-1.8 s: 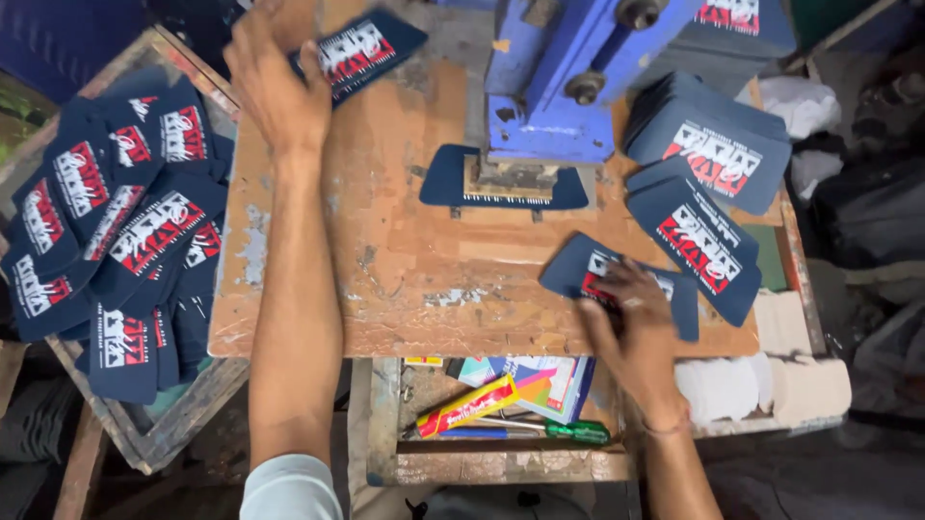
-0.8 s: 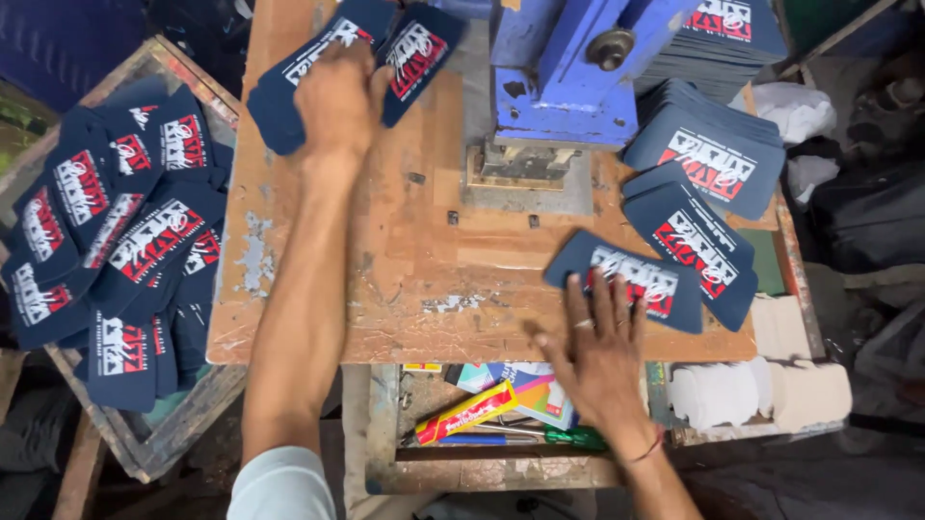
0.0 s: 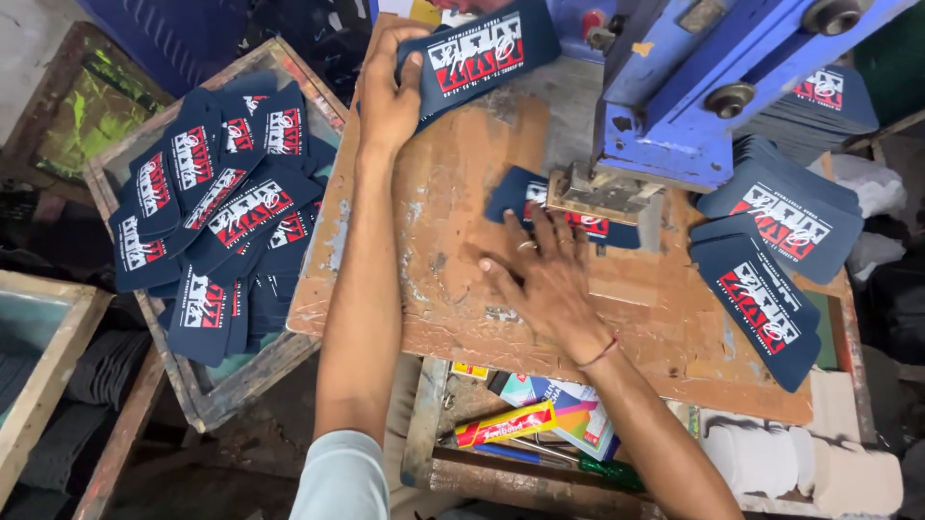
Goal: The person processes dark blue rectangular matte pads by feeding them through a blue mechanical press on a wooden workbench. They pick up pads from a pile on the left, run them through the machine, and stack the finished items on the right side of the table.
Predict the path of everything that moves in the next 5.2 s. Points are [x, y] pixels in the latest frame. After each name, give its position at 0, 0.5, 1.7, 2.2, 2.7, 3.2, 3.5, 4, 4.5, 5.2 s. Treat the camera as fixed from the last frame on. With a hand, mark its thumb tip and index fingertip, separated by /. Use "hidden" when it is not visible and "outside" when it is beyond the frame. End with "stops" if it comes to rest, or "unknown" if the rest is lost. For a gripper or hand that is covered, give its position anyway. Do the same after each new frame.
dark blue printed pad: [454, 83] [454, 83] [454, 83] [369, 125] hidden hidden hidden hidden hidden hidden
dark blue printed pad: [477, 55] [455, 82] [472, 96] [369, 62] [241, 167] [250, 160] stops
dark blue printed pad: [567, 211] [583, 212] [575, 215] [575, 215] [575, 215] [575, 213] [592, 202] [493, 96] [497, 86] [436, 92]
dark blue printed pad: [760, 306] [760, 306] [789, 316] [738, 286] [795, 296] [662, 318] [676, 314] [573, 216] stops
dark blue printed pad: hidden hidden hidden hidden [760, 330] [760, 330] [760, 330] [760, 330] [760, 330] [663, 315]
left hand: [414, 53]/[419, 35] [405, 78]/[411, 52] [457, 140]/[426, 78] [367, 104]/[329, 53] [234, 146]/[153, 126] [537, 168]/[524, 162] [562, 150]/[541, 147] [433, 71]/[448, 62] [431, 62]/[447, 52] [516, 179]/[522, 154]
right hand: [489, 268]/[513, 215] [484, 260]/[509, 211] [688, 322]/[738, 275] [724, 311]/[754, 301] [806, 343]/[813, 331] [645, 334]/[661, 323] [585, 359]/[626, 303] [485, 270]/[515, 217] [565, 369]/[579, 316] [620, 337]/[639, 321]

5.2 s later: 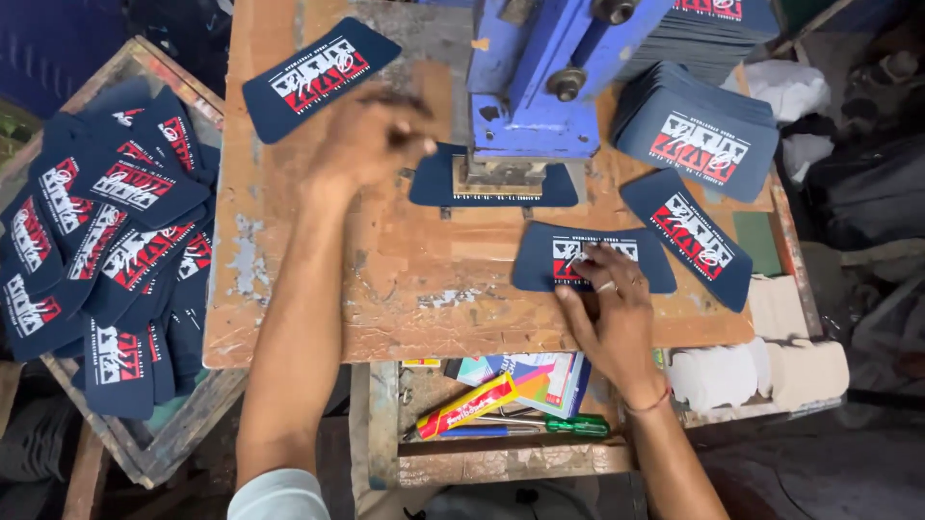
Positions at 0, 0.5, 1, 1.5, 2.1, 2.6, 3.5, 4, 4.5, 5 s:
dark blue printed pad: [494, 179] [507, 165] [341, 70] [350, 71] [332, 63] [308, 67] [308, 67] [308, 67] hidden hidden
dark blue printed pad: [594, 260] [593, 262] [498, 175] [504, 178] [504, 178] [498, 177] [363, 101] [359, 94] [321, 88] [301, 93]
dark blue printed pad: [691, 238] [691, 238] [691, 238] [691, 238] [614, 271] [597, 250] [500, 174] [503, 183] stops
dark blue printed pad: hidden hidden hidden hidden hidden hidden hidden hidden [678, 218] [598, 261]
left hand: [431, 149]/[431, 120] [452, 136]/[452, 117] [309, 80]/[286, 36] [391, 109]/[341, 51] [338, 103]/[296, 65] [445, 156]/[442, 138] [429, 176]/[396, 71] [385, 127]/[348, 73] [363, 117]/[306, 78] [452, 166]/[454, 140]
right hand: [560, 289]/[577, 270] [526, 333]/[546, 268] [416, 253]/[437, 187] [556, 275]/[565, 221] [583, 299]/[601, 278] [567, 266]/[582, 255] [420, 252]/[442, 188] [603, 245]/[618, 200] [685, 244]/[698, 224] [583, 284]/[599, 264]

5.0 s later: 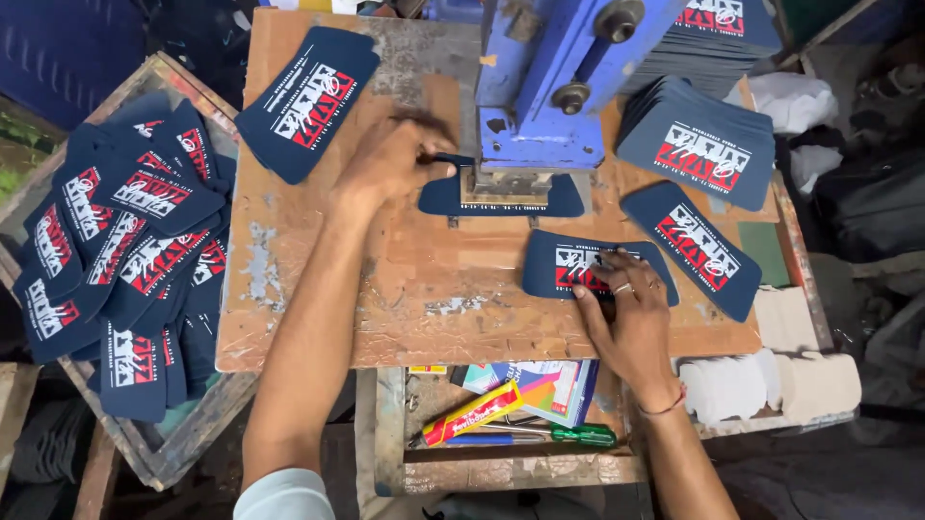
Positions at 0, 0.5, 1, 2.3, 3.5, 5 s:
dark blue printed pad: [502, 189] [455, 130] [366, 97] [390, 74] hidden hidden
dark blue printed pad: [597, 269] [614, 265] [509, 182] [545, 190] [362, 65] [343, 86]
dark blue printed pad: [694, 248] [694, 248] [694, 248] [628, 294] [608, 189] [494, 194]
left hand: [452, 174]/[454, 149] [439, 108]/[443, 93] [436, 182]/[399, 74] [365, 84]/[346, 46] [330, 52]/[331, 44] [382, 133]/[337, 75]
right hand: [580, 290]/[595, 271] [529, 322]/[557, 260] [437, 260]/[454, 200] [619, 311]/[639, 293] [512, 245]/[549, 205] [538, 286]/[538, 240]

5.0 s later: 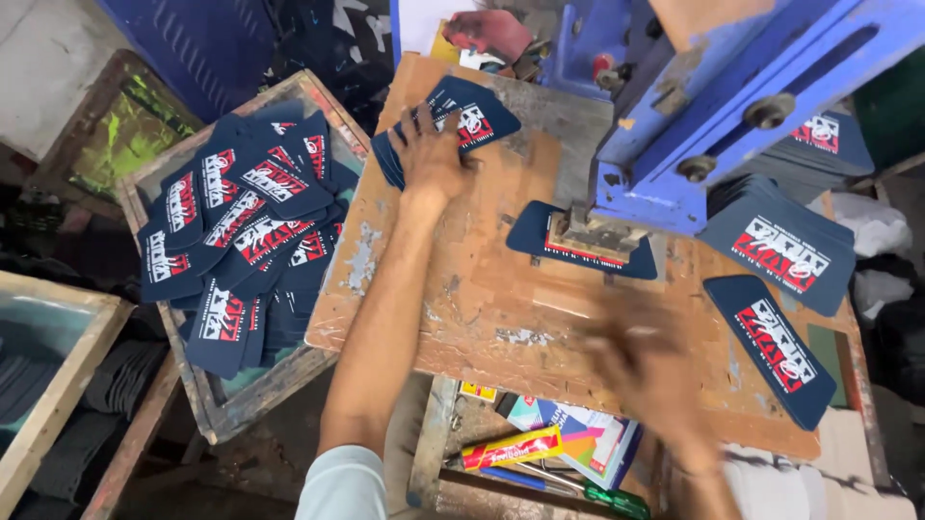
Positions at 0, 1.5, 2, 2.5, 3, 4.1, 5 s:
dark blue printed pad: [460, 124] [439, 130] hidden hidden hidden hidden hidden
dark blue printed pad: [581, 241] [595, 237] [484, 100] [498, 87] [481, 82] [436, 119] hidden
dark blue printed pad: [773, 348] [681, 342] [587, 239] [576, 239] [576, 239] [589, 222] [479, 99]
dark blue printed pad: hidden [771, 346] [771, 346] [761, 347] [695, 351] [661, 323] [576, 245]
left hand: [481, 170]/[456, 114] [557, 203]/[559, 186] [438, 84]/[437, 73] [437, 76]/[438, 69] [424, 75]/[424, 67] [546, 181]/[546, 170] [442, 77]/[448, 68]
right hand: [605, 334]/[614, 291] [605, 388]/[637, 337] [512, 293]/[540, 243] [684, 334]/[710, 309] [690, 363]/[697, 348] [584, 365]/[621, 314] [645, 332]/[662, 286]

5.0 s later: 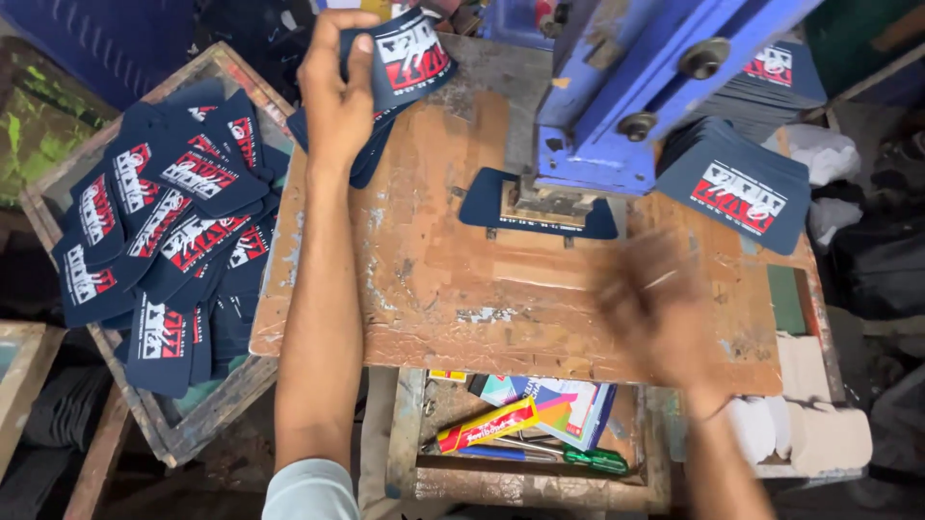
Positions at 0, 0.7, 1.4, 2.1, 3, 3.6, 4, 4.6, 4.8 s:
dark blue printed pad: [408, 58] [404, 74] [369, 86] hidden hidden hidden hidden hidden hidden
dark blue printed pad: [538, 207] [538, 207] [553, 193] [414, 67] [395, 98] [395, 98] [395, 98] [366, 99] [275, 107]
dark blue printed pad: hidden [732, 255] [633, 293] [695, 317] [566, 211] [554, 212] [554, 216] stops
left hand: [360, 35]/[365, 23] [429, 101]/[412, 83] [508, 156]/[514, 139] [362, 54]/[365, 37] [486, 195]/[481, 164] [479, 197]/[476, 158] [483, 200]/[477, 160] [372, 150]/[309, 92] [290, 151]/[206, 109]
right hand: [616, 294]/[629, 246] [734, 297]/[741, 298] [570, 346]/[603, 292] [610, 339]/[647, 287] [501, 275]/[522, 217] [496, 277]/[512, 225] [491, 282]/[509, 227] [540, 354]/[547, 311] [536, 355]/[541, 315]

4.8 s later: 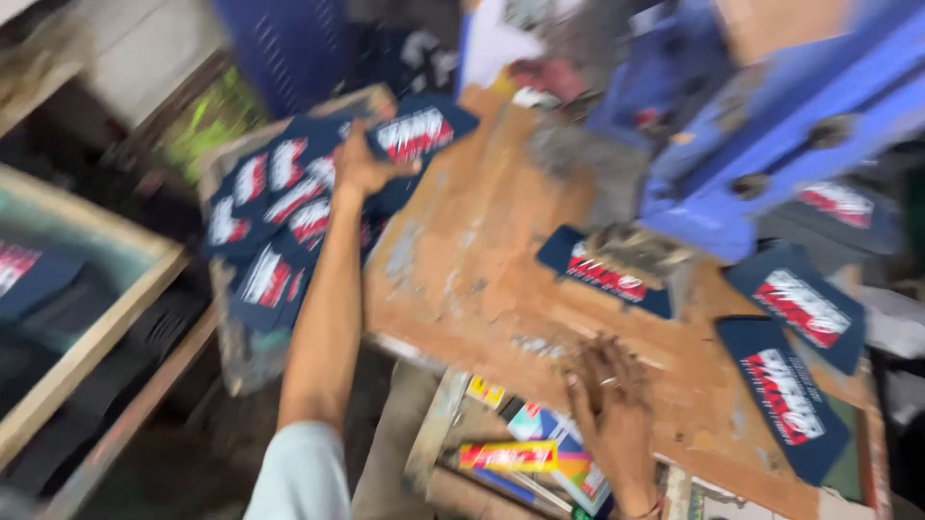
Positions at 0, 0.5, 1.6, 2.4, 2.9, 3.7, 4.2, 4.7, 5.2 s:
dark blue printed pad: [415, 133] [312, 162] [295, 167] stops
dark blue printed pad: [607, 273] [607, 273] [607, 273] [607, 273] [610, 271] [578, 168] [568, 141] [566, 142] [509, 150]
dark blue printed pad: [782, 397] [782, 397] [782, 397] [782, 392] [700, 381] [668, 294] [606, 267] stops
left hand: [413, 167]/[365, 122] [302, 166]/[274, 150] [545, 157]/[539, 137] [546, 171]/[543, 145] [566, 232]/[573, 216] [540, 149]/[546, 142] [522, 120]/[528, 112] [519, 120]/[524, 110] [544, 191]/[535, 178]
right hand: [567, 381]/[581, 348] [575, 382]/[590, 353] [577, 377]/[589, 349] [759, 409]/[766, 403] [673, 385]/[689, 375] [591, 316]/[629, 289] [542, 348]/[567, 300] [678, 388]/[704, 362] [736, 401]/[744, 391]

